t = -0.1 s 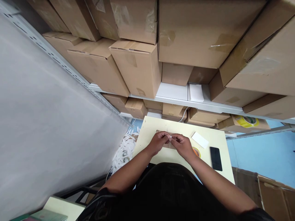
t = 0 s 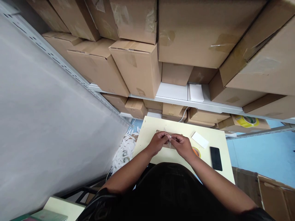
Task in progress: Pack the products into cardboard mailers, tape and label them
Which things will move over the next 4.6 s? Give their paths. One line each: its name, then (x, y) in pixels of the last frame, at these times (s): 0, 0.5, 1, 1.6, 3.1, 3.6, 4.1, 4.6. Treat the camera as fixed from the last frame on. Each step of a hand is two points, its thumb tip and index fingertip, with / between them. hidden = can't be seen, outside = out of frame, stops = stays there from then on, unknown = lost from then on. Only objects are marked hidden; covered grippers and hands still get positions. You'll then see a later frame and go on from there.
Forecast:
white shipping label: (170, 137) (167, 131) (174, 129) (174, 129) (170, 127) (172, 126) (173, 126) (168, 130)
left hand: (171, 135)/(170, 140) (170, 136)/(170, 139) (171, 135)/(170, 135) (170, 134)/(170, 135) (167, 133)/(168, 134) (169, 131)/(169, 133) (169, 132)/(169, 134) (169, 134)/(169, 136)
right hand: (169, 139)/(168, 140) (171, 141)/(167, 134) (172, 143)/(170, 129) (172, 142)/(170, 129) (169, 139)/(166, 128) (170, 138)/(167, 127) (171, 138)/(167, 128) (171, 136)/(169, 135)

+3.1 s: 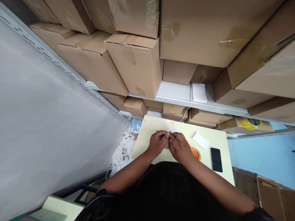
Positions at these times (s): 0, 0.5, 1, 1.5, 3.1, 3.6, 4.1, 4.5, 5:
white shipping label: (171, 130) (173, 128) (174, 129) (169, 133) (164, 131) (164, 142) (165, 141) (168, 142) (168, 141)
right hand: (170, 142)/(167, 131) (171, 141)/(168, 130) (172, 141)/(168, 130) (172, 140)/(170, 138) (171, 139)/(172, 142) (175, 144)/(175, 147) (178, 149)/(177, 148) (177, 145)/(176, 145) (176, 144)/(175, 142)

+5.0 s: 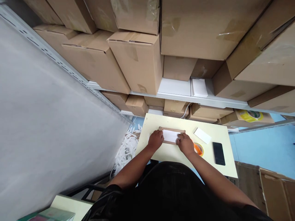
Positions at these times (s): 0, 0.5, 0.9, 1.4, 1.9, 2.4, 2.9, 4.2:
white shipping label: (171, 136) (171, 137) (171, 137) (171, 137) (171, 136) (170, 137) (183, 141) outside
brown cardboard mailer: (171, 136) (171, 136) (171, 136) (171, 136) (171, 137) (171, 138) (184, 142) outside
left hand: (161, 136)/(163, 136) (151, 147)/(152, 138) (145, 145)/(147, 145) (122, 147)/(123, 144) (159, 136)/(156, 131) (161, 136)/(160, 131) (171, 137)/(170, 128) outside
right hand: (179, 139)/(177, 137) (182, 141)/(181, 139) (184, 142)/(183, 141) (184, 143)/(183, 143) (182, 138)/(183, 139) (181, 138)/(181, 140) (198, 146)/(194, 143) outside

